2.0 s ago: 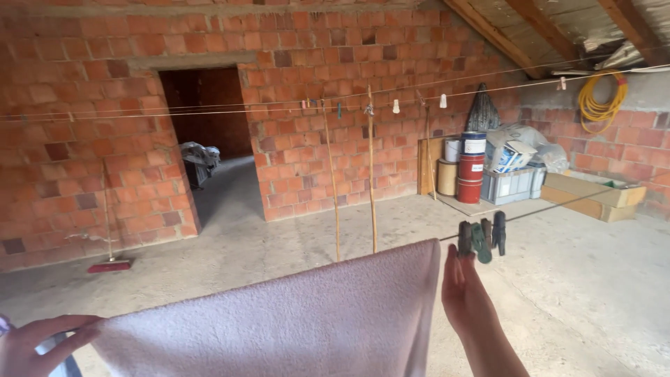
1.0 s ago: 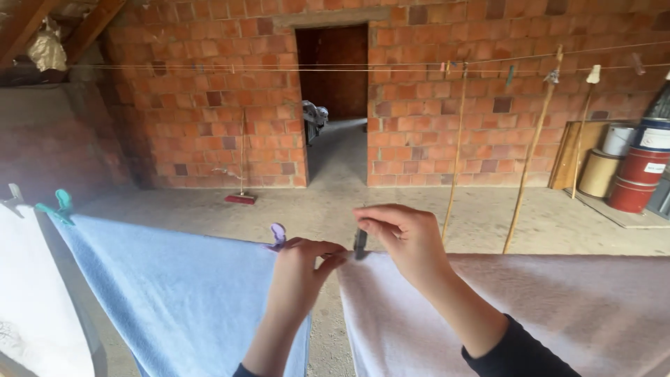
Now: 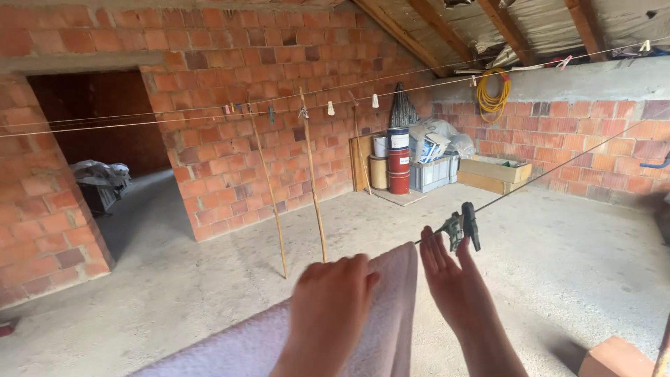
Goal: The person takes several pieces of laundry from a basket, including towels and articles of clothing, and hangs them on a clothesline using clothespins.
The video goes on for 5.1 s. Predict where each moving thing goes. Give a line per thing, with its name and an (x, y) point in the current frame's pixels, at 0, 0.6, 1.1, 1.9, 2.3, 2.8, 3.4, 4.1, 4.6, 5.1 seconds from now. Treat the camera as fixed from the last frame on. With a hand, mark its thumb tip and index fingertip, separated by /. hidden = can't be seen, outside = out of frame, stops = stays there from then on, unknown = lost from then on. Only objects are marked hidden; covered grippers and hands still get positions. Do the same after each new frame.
lilac towel: (272, 351) (348, 317) (338, 323) outside outside outside outside outside outside hidden
green clothespin: (452, 229) (452, 229) (452, 229) (452, 242) (449, 244) (439, 248) (415, 226) (388, 241) hidden hidden
left hand: (371, 278)/(359, 276) (410, 248)/(401, 253) (433, 227)/(397, 240) (380, 274)/(361, 287) (379, 276)/(363, 292) (376, 274)/(364, 288) (331, 285)/(327, 281) (302, 372)/(297, 336) unknown
right hand: (464, 259)/(430, 236) (456, 239)/(443, 234) (454, 238)/(441, 232) (458, 255)/(439, 248) (453, 258)/(436, 250) (448, 263)/(425, 256) (424, 228)/(413, 201) (373, 337)/(377, 293) unknown

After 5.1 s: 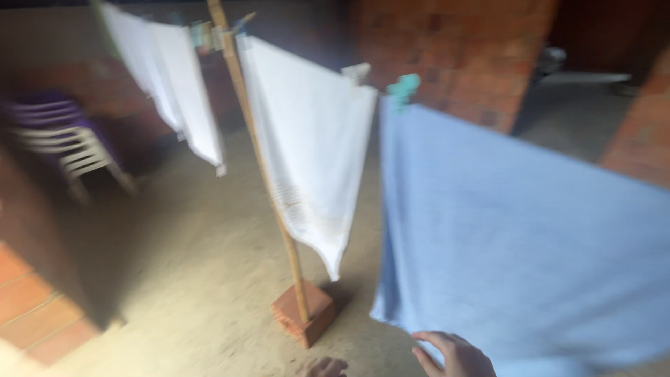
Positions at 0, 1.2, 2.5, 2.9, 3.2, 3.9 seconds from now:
left hand: (346, 374)/(345, 367) (62, 185)/(64, 182) outside outside outside outside
right hand: (418, 349)/(415, 335) (114, 168)/(114, 166) outside outside outside outside

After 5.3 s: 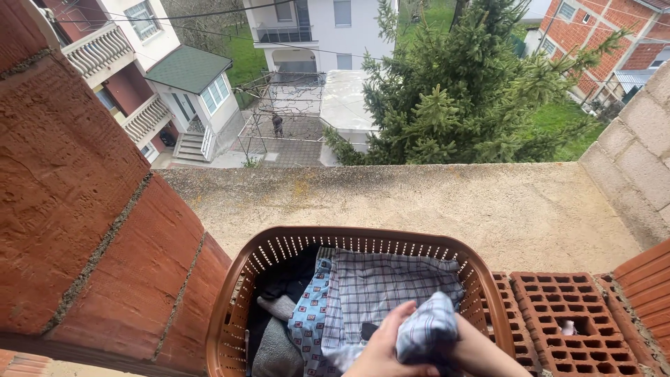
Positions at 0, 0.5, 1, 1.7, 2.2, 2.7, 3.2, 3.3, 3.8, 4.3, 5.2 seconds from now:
white plaid garment: (408, 309) (417, 249) (454, 279) (449, 307) (478, 308) (536, 279) (102, 305) outside outside outside outside
blue diamond-patterned garment: (312, 319) (312, 319) (312, 319) (366, 312) (350, 310) (279, 306) hidden hidden hidden outside outside
left hand: (434, 373)/(415, 303) (400, 267)/(399, 262) (367, 223)/(360, 229) (351, 280)/(345, 279) (318, 260)/(323, 258) (197, 148)/(203, 150) unknown
right hand: (433, 342)/(421, 302) (422, 273)/(427, 222) (456, 239)/(465, 210) (450, 291)/(451, 270) (477, 279)/(478, 256) (503, 202)/(510, 176) (103, 135)/(92, 55) outside outside outside outside

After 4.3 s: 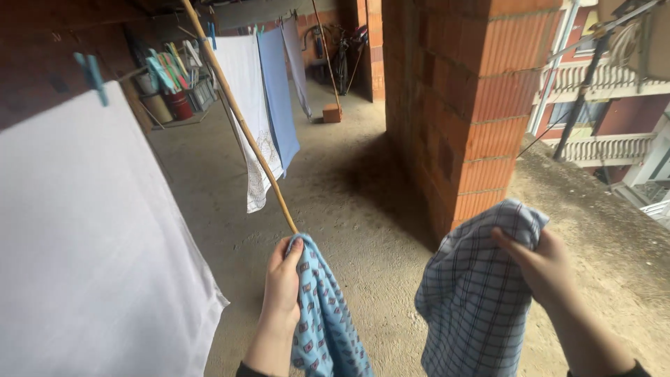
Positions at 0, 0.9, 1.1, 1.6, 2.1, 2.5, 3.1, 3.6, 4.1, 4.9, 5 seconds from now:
white plaid garment: (479, 298) (380, 122) (370, 101) (374, 64) (373, 47) (362, 35) (334, 9) (311, 9) (307, 33) (328, 12) (328, 12)
blue diamond-patterned garment: (325, 314) (328, 135) (329, 111) (339, 84) (327, 67) (323, 56) (302, 50) (281, 47) (290, 49) (304, 38) (304, 39)
left hand: (299, 240)/(305, 243) (319, 96)/(319, 99) (328, 75)/(326, 82) (326, 53)/(324, 57) (322, 45)/(323, 47) (317, 37)/(319, 38) (307, 23)/(307, 24) (290, 29)/(290, 30) (295, 24)/(295, 25) (312, 3)/(310, 3) outside
right hand: (495, 235)/(499, 225) (381, 93)/(387, 92) (371, 76)/(378, 77) (375, 44)/(380, 46) (374, 31)/(376, 31) (364, 29)/(364, 28) (328, 1)/outside outside (292, 22)/(285, 19) (314, 17)/(315, 15) (319, 18)/(315, 20)

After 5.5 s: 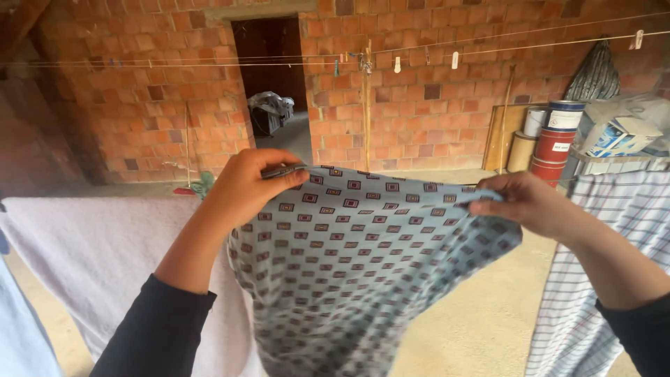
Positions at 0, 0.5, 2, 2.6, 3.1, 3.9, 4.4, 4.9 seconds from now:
brown wooden clothespin: (276, 204) (276, 204) (276, 204) (276, 204) (281, 207) (416, 187) (531, 207) (540, 230)
dark teal clothespin: (295, 201) (295, 201) (295, 201) (295, 201) (296, 204) (409, 187) (542, 201) (532, 202)
blue diamond-patterned garment: (356, 257) (329, 295) (345, 331) (325, 319) (303, 311) (332, 300) (391, 301) (387, 307)
left hand: (309, 176)/(308, 174) (257, 265)/(223, 281) outside/(216, 363) (297, 334)/(304, 336) (282, 287)/(284, 291) (326, 264)/(336, 271) (373, 273)/(380, 276) (368, 276)/(383, 281)
right hand: (473, 211)/(469, 216) (442, 195)/(442, 198) (437, 232)/(425, 227) (326, 229)/(340, 239) (298, 215)/(300, 213) (424, 190)/(422, 189) (539, 217)/(545, 199) (550, 244)/(554, 223)

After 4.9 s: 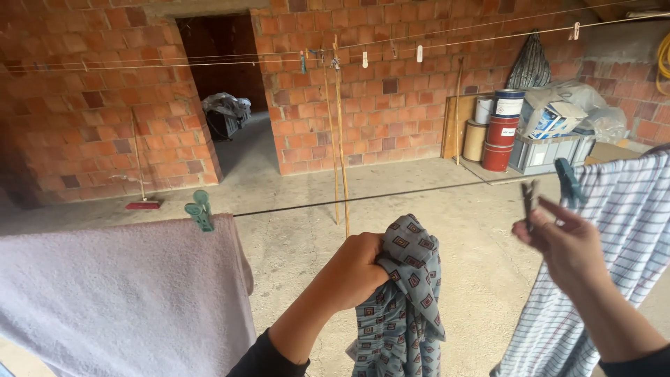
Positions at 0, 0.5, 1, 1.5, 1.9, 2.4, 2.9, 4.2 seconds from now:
brown wooden clothespin: (529, 205) (437, 261) (519, 4) (474, 196) (485, 187) (373, 192) (380, 202) (326, 177)
dark teal clothespin: (568, 183) (568, 183) (568, 183) (568, 183) (568, 183) (568, 183) (568, 183) (535, 152)
blue diamond-patterned garment: (403, 298) (395, 307) (380, 195) (362, 274) (372, 265) (370, 276) (372, 274) (337, 232)
left hand: (380, 270)/(395, 273) (382, 288)/(386, 294) (247, 111)/(244, 70) (293, 219)/(294, 209) (269, 220)/(258, 223) (272, 224)/(264, 231) (281, 227)/(264, 235) (464, 258)/(466, 246)
right hand: (535, 218)/(534, 198) (415, 289)/(404, 269) (499, 21)/(500, 34) (445, 208)/(479, 223) (492, 200)/(501, 208) (382, 188)/(394, 195) (397, 192)/(402, 189) (502, 176)/(482, 175)

